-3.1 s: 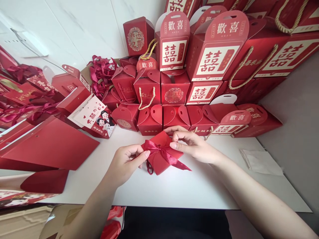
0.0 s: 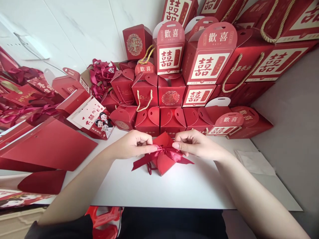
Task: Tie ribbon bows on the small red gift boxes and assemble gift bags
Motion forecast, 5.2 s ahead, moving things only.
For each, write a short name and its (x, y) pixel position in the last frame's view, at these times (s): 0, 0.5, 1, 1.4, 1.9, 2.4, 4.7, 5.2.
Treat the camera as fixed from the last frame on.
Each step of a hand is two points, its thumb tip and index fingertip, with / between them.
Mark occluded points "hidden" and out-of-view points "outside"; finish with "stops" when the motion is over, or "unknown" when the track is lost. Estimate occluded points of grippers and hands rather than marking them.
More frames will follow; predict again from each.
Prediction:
small red gift box with ribbon bow: (163, 154) (159, 153) (157, 155) (155, 157) (152, 153) (151, 153) hidden hidden
left hand: (158, 153)/(149, 157) (153, 146)/(142, 151) (150, 146)/(142, 153) (162, 152)/(140, 151) (149, 140)/(139, 150) (147, 140)/(134, 146) unknown
right hand: (174, 146)/(183, 153) (170, 145)/(181, 151) (169, 145)/(179, 151) (165, 143)/(177, 150) (173, 150)/(186, 161) (178, 167)/(187, 173) (178, 164)/(178, 167) (178, 163)/(178, 166)

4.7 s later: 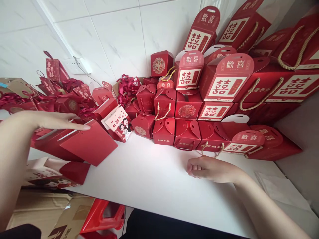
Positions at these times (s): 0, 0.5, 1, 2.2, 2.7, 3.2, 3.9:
large plain red gift bag: hidden hidden (168, 166) (299, 108) (283, 105) stops
plain red gift bag: hidden hidden hidden (169, 145) (169, 145) (163, 146) (207, 110)
plain red gift bag: (105, 110) (105, 110) (105, 110) (111, 107) (105, 138) (123, 134) (152, 127)
bride and groom cartoon gift bag: (118, 123) (118, 123) (118, 123) (119, 122) (109, 126) (120, 135) (140, 149)
right hand: (192, 173)/(192, 176) (192, 172)/(192, 175) (190, 179)/(184, 140) (285, 103)/(272, 75) (210, 148)/(207, 112) (181, 147)/(178, 134) (229, 101)/(240, 81)

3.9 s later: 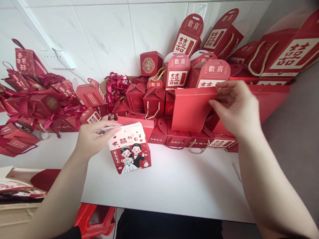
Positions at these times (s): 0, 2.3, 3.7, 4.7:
plain red gift bag: (142, 126) (184, 136) (182, 145) (182, 145)
bride and groom cartoon gift bag: (130, 149) (195, 162) (159, 161) (159, 161)
small cartoon couple gift bag: (26, 183) (133, 142) (136, 139) (136, 139)
gold handle strap: hidden hidden (98, 92) (174, 114)
left hand: (119, 128)/(119, 127) (126, 138)/(131, 132) (93, 89)/(91, 85) (162, 125)/(158, 110)
right hand: (210, 102)/(219, 84) (200, 140)/(205, 150) (178, 144)/(170, 138) (171, 129)/(170, 130)

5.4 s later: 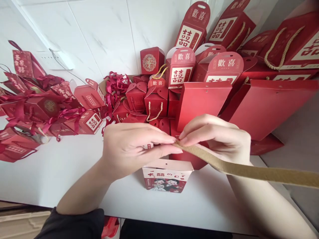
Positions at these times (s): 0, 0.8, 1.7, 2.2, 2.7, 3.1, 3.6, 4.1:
bride and groom cartoon gift bag: (167, 177) (167, 177) (167, 177) (167, 177) (190, 211) (184, 166) (183, 156) (180, 157)
gold handle strap: (239, 171) (230, 195) (233, 169) (233, 142) (207, 153) (253, 144) (223, 166) (220, 163)
left hand: (178, 149)/(177, 146) (173, 150)/(181, 155) (174, 140)/(175, 145) (172, 141)/(172, 137) (180, 174)/(181, 190) (183, 140)/(188, 143) (176, 146)/(181, 133) (179, 146)/(183, 140)
right hand: (184, 146)/(182, 147) (185, 151)/(174, 144) (188, 138)/(184, 132) (179, 136)/(177, 133) (209, 146)/(208, 158) (210, 139)/(208, 143) (197, 151)/(190, 154) (193, 152)/(188, 156)

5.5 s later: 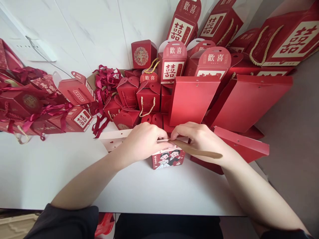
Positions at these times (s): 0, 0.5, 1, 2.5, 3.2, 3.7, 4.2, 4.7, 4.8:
bride and groom cartoon gift bag: (168, 154) (173, 163) (178, 177) (179, 182) (174, 183) (173, 177) (166, 153) (172, 148) (172, 149)
gold handle strap: (196, 151) (181, 141) (174, 145) (179, 153) (177, 152) (176, 139) (170, 123) (172, 127) (172, 127)
left hand: (172, 143)/(162, 150) (173, 156)/(165, 161) (169, 168)/(166, 162) (168, 173)/(171, 164) (169, 172)/(170, 159) (173, 163)/(172, 133) (167, 136)/(161, 142) (168, 136)/(165, 140) (168, 136)/(165, 141)
right hand: (175, 141)/(174, 143) (185, 135)/(179, 123) (184, 139)/(174, 140) (181, 160)/(180, 162) (183, 165)/(180, 164) (183, 154)/(181, 155) (174, 135)/(173, 139) (177, 134)/(179, 134) (177, 134)/(179, 133)

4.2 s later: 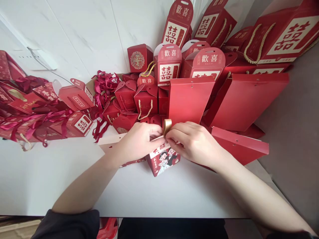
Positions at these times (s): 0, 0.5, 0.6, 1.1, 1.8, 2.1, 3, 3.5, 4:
bride and groom cartoon gift bag: (163, 156) (169, 152) (169, 152) (168, 154) (168, 153) (168, 153) (172, 160) (171, 158) (170, 155)
gold handle strap: (167, 126) (169, 130) (169, 130) (168, 132) (169, 132) (169, 133) (175, 137) (174, 137) (170, 137)
left hand: (164, 139)/(158, 145) (166, 139)/(163, 143) (166, 139)/(163, 144) (164, 139)/(162, 147) (164, 140)/(165, 144) (165, 140)/(167, 142) (172, 144)/(166, 151) (170, 143)/(168, 148) (167, 142)/(163, 150)
right hand: (171, 138)/(171, 142) (174, 136)/(176, 137) (174, 136)/(176, 135) (170, 145)/(178, 136) (172, 143)/(178, 136) (173, 141)/(178, 136) (177, 147)/(177, 150) (180, 147)/(179, 153) (175, 146)/(176, 145)

